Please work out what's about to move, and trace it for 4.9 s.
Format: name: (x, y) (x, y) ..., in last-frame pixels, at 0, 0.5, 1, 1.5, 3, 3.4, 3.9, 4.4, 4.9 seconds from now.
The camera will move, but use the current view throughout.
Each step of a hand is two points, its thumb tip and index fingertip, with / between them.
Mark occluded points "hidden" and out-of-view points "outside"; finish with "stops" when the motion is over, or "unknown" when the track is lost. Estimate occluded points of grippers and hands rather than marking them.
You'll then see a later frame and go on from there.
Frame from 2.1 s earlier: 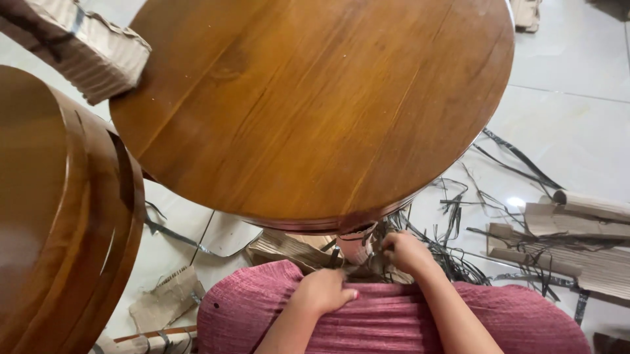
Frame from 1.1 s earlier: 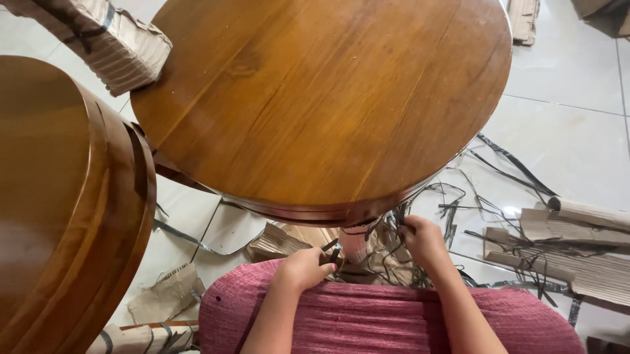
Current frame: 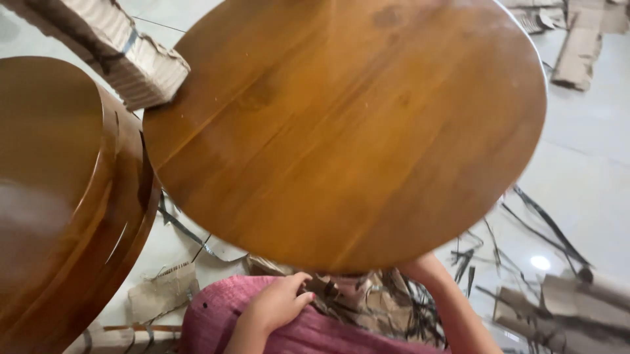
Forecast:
black plastic tying string: (364, 287) (380, 290) (368, 277) (369, 277) (368, 336) (359, 330) (349, 341) (355, 320) (359, 327)
left hand: (313, 295)/(308, 287) (305, 300)/(301, 286) (322, 263)/(316, 278) (336, 263)/(339, 263) (357, 324)/(368, 326) (348, 330)/(358, 330) (344, 336)/(354, 340) (348, 337)/(352, 350) (350, 344)/(353, 347)
right hand: (398, 269)/(401, 278) (421, 291)/(413, 277) (411, 281)/(405, 267) (390, 269)/(387, 280) (374, 349)/(369, 350) (371, 324)/(365, 317) (352, 338)/(353, 335) (370, 321)/(370, 300) (377, 309)/(370, 305)

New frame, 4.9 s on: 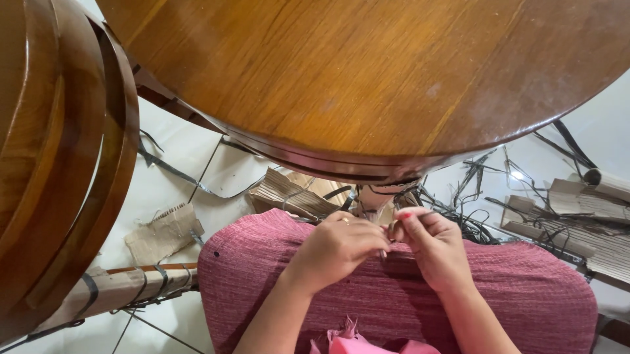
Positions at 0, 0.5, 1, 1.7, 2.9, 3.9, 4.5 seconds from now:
black plastic tying string: (388, 232) (379, 230) (379, 202) (382, 198) (391, 198) (396, 216) (395, 212)
left hand: (383, 248)/(385, 250) (358, 241)/(347, 262) (350, 216)/(344, 232) (379, 213)/(386, 210) (385, 204)/(390, 209) (398, 212)/(393, 205) (401, 208)/(394, 201)
right hand: (405, 214)/(396, 212) (425, 225)/(408, 241) (408, 199)/(407, 201) (409, 197)/(407, 202) (409, 185)/(412, 196) (406, 231)/(407, 233) (402, 207)/(402, 202)

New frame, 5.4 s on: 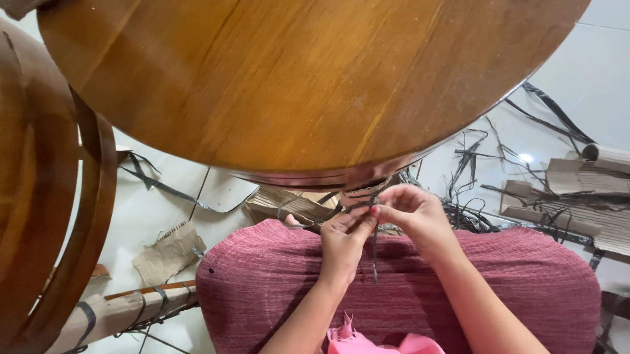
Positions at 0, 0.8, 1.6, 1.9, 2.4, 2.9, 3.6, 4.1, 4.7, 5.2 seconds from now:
left hand: (379, 212)/(376, 208) (381, 222)/(376, 207) (379, 227)/(382, 205) (376, 231)/(380, 216) (371, 242)/(377, 214) (392, 282)/(385, 278) (384, 274)/(377, 272) (384, 271)/(373, 274) (368, 265)/(357, 253) (341, 239)/(336, 224)
right hand: (371, 211)/(380, 199) (381, 208)/(379, 208) (390, 206)/(382, 202) (385, 212)/(381, 197) (384, 190)/(387, 197) (410, 204)/(406, 205) (429, 185)/(422, 183) (396, 193)/(407, 182) (410, 175)/(408, 179) (408, 176)/(406, 166)

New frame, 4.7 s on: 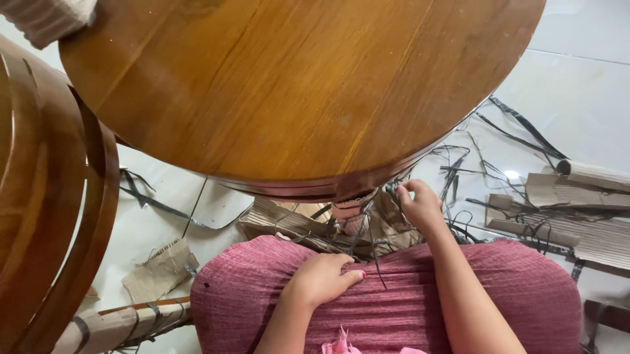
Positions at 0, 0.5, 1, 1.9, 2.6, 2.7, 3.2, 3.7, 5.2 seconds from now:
left hand: (363, 274)/(352, 263) (337, 249)/(332, 235) (332, 201)/(334, 206) (358, 247)/(358, 245) (373, 231)/(370, 230) (373, 231)/(370, 229) (378, 236)/(368, 229) (361, 231)/(358, 235) (361, 240)/(367, 234)
right hand: (401, 188)/(400, 192) (399, 188)/(397, 179) (376, 195)/(373, 197) (391, 235)/(385, 237) (425, 244)/(417, 245) (419, 236)/(413, 230) (372, 238)/(370, 232) (372, 231)/(369, 225) (376, 235)/(373, 231)

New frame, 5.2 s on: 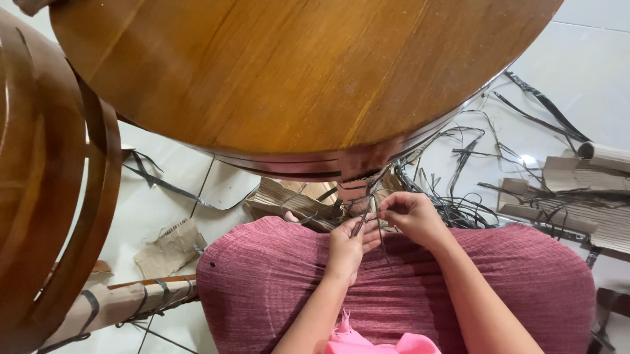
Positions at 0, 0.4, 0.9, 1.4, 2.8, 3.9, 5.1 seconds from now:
left hand: (366, 221)/(372, 216) (344, 217)/(355, 221) (348, 217)/(352, 227) (368, 210)/(364, 217) (378, 203)/(374, 204) (375, 214)/(367, 210) (371, 214)/(369, 210)
right hand: (381, 216)/(378, 212) (391, 208)/(385, 210) (393, 190)/(384, 194) (392, 181)/(382, 186) (374, 222)/(369, 224) (378, 211)/(374, 197) (367, 213)/(369, 211)

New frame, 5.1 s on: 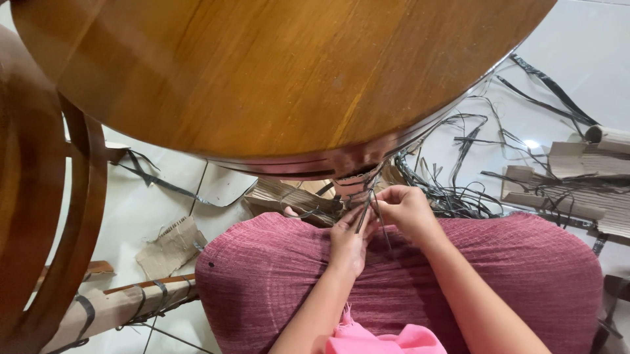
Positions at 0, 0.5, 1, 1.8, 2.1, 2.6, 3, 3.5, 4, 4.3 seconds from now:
left hand: (371, 207)/(369, 202) (374, 204)/(370, 203) (370, 207)/(368, 208) (353, 207)/(353, 208) (394, 249)/(394, 237) (395, 245)/(395, 239) (368, 230)/(365, 221) (332, 195)/(340, 187) (342, 205)/(346, 201) (349, 209)/(349, 208)
right hand: (367, 206)/(368, 204) (376, 216)/(372, 205) (381, 210)/(378, 205) (384, 189)/(382, 187) (418, 202)/(416, 194) (394, 187)/(393, 187) (410, 165)/(410, 167) (384, 171)/(383, 169) (377, 192)/(377, 190) (369, 215)/(369, 217)

